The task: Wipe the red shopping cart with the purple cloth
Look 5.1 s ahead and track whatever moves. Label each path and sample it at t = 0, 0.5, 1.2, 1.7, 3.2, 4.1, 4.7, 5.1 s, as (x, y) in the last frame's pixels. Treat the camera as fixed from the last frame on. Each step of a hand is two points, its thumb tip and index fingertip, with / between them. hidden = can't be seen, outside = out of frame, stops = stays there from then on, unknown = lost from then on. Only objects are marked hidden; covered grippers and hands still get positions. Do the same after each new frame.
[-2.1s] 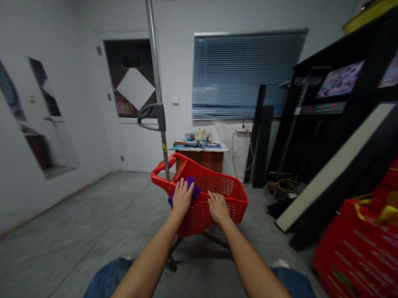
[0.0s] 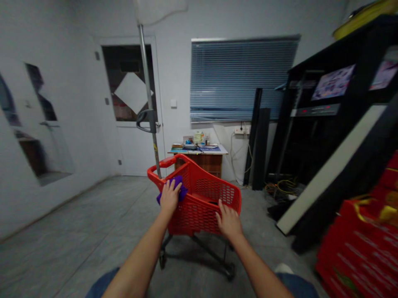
red shopping cart: (198, 199) (198, 197) (198, 197) (195, 195) (201, 197) (198, 195) (194, 194) (190, 193)
purple cloth: (173, 190) (199, 207) (200, 210) (201, 213) (188, 202) (195, 218) (177, 216) (171, 217)
left hand: (179, 190)/(181, 183) (201, 204)/(203, 197) (201, 208)/(206, 199) (203, 212)/(206, 205) (190, 196)/(192, 191) (196, 220)/(201, 212) (184, 214)/(187, 208) (175, 215)/(178, 207)
right hand: (217, 212)/(219, 200) (219, 212)/(218, 206) (214, 230)/(214, 211) (203, 231)/(207, 213) (208, 224)/(214, 211) (207, 222)/(209, 209) (204, 213)/(209, 205) (195, 218)/(196, 208)

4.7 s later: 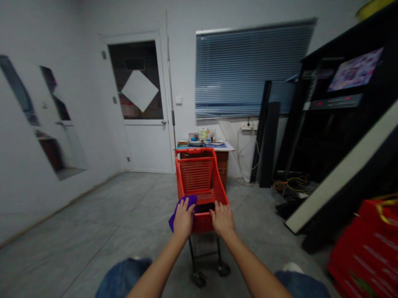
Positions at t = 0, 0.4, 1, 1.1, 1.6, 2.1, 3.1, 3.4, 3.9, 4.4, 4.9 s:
red shopping cart: (200, 190) (196, 189) (198, 190) (198, 190) (204, 189) (206, 191) (208, 191) (208, 192) (210, 194) (216, 193) (221, 193)
purple cloth: (184, 211) (178, 212) (184, 215) (182, 214) (183, 211) (188, 215) (189, 215) (183, 214) (188, 220) (182, 211) (190, 216)
left hand: (191, 210)/(194, 203) (182, 210)/(185, 202) (182, 210)/(186, 202) (180, 209)/(184, 201) (185, 206)/(187, 200) (188, 209)/(190, 203) (192, 214)/(195, 206) (181, 210)/(185, 202) (186, 216)/(190, 210) (182, 206)/(185, 202) (190, 210)/(193, 207)
right hand: (211, 209)/(215, 201) (202, 213)/(203, 204) (205, 217)/(206, 206) (203, 220)/(203, 207) (208, 226)/(206, 209) (205, 233)/(204, 211) (206, 228)/(206, 207) (206, 228)/(208, 208) (207, 209)/(209, 198) (204, 209)/(208, 197) (220, 204)/(221, 194)

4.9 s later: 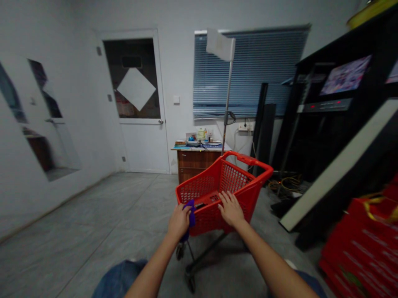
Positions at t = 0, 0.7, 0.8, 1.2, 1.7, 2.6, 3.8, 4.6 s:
red shopping cart: (220, 194) (221, 194) (221, 194) (221, 196) (221, 197) (220, 198) (218, 199) (216, 201)
purple cloth: (188, 217) (184, 213) (184, 208) (187, 208) (198, 206) (182, 204) (198, 205) (193, 201)
left hand: (188, 211)/(191, 208) (184, 207)/(185, 201) (184, 206)/(185, 200) (189, 204)/(191, 198) (202, 201)/(203, 195) (184, 199)/(183, 192) (200, 199)/(202, 193) (195, 194)/(196, 190)
right hand: (218, 204)/(219, 194) (209, 206)/(213, 195) (207, 206)/(212, 195) (213, 201)/(217, 192) (214, 204)/(218, 193) (211, 206)/(214, 195) (226, 201)/(232, 190) (230, 202)/(239, 189)

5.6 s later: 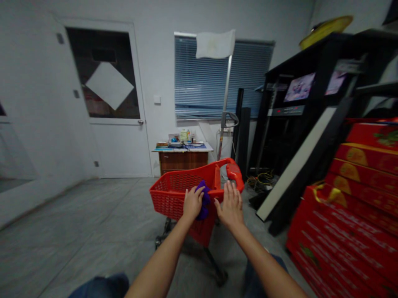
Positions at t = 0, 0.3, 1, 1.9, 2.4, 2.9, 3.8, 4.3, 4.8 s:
purple cloth: (201, 200) (189, 199) (200, 196) (196, 194) (185, 196) (179, 191) (172, 187) stops
left hand: (202, 193)/(205, 187) (192, 192)/(194, 187) (201, 189)/(205, 184) (196, 189)/(201, 184) (186, 187)/(192, 184) (193, 190)/(197, 182) (173, 182)/(174, 175) (168, 179)/(170, 173) (172, 181)/(173, 173)
right hand: (217, 197)/(227, 183) (216, 195)/(228, 181) (207, 199)/(217, 182) (218, 192)/(221, 178) (206, 193)/(207, 179) (209, 187)/(214, 174) (201, 187)/(205, 177) stops

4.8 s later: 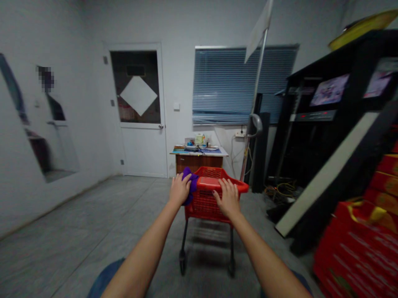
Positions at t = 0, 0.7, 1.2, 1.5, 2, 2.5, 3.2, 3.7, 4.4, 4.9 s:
purple cloth: (188, 185) (188, 184) (193, 184) (197, 184) (187, 182) (187, 181) (195, 182) (192, 183) (185, 189) (184, 191)
left hand: (190, 181)/(191, 174) (189, 180)/(189, 173) (194, 181)/(196, 175) (206, 184)/(208, 177) (193, 181)/(194, 174) (190, 178)/(191, 173) (196, 180)/(198, 174) (194, 182)/(196, 174) (186, 184)/(189, 179) (188, 207)/(197, 199)
right hand: (215, 190)/(220, 180) (212, 190)/(218, 179) (230, 192)/(235, 180) (225, 194)/(233, 182) (219, 195)/(223, 182) (213, 197)/(216, 182) (217, 196)/(219, 182) (209, 198)/(214, 184) (210, 194)/(210, 187) (207, 194)/(206, 187)

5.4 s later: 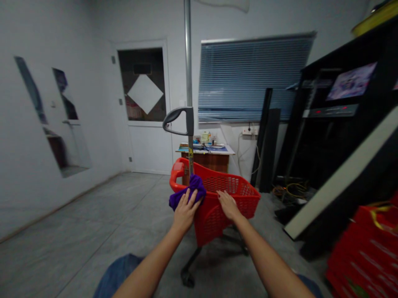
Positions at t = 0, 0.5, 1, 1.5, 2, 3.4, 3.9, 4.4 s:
red shopping cart: (215, 199) (213, 200) (213, 200) (212, 200) (211, 199) (206, 197) (203, 196) (201, 195)
purple cloth: (189, 192) (183, 191) (178, 190) (186, 192) (197, 200) (191, 195) (203, 204) (212, 209)
left hand: (194, 207)/(202, 198) (189, 196)/(195, 186) (182, 192)/(187, 186) (194, 193)/(195, 189) (204, 198)/(205, 194) (197, 196)/(200, 191) (205, 201)/(209, 197) (216, 210)/(219, 204)
right hand: (217, 194)/(214, 191) (217, 204)/(216, 196) (214, 204)/(215, 196) (213, 204)/(215, 196) (211, 207)/(213, 197) (227, 218)/(231, 206) (219, 220)/(223, 206) (225, 221)/(229, 209)

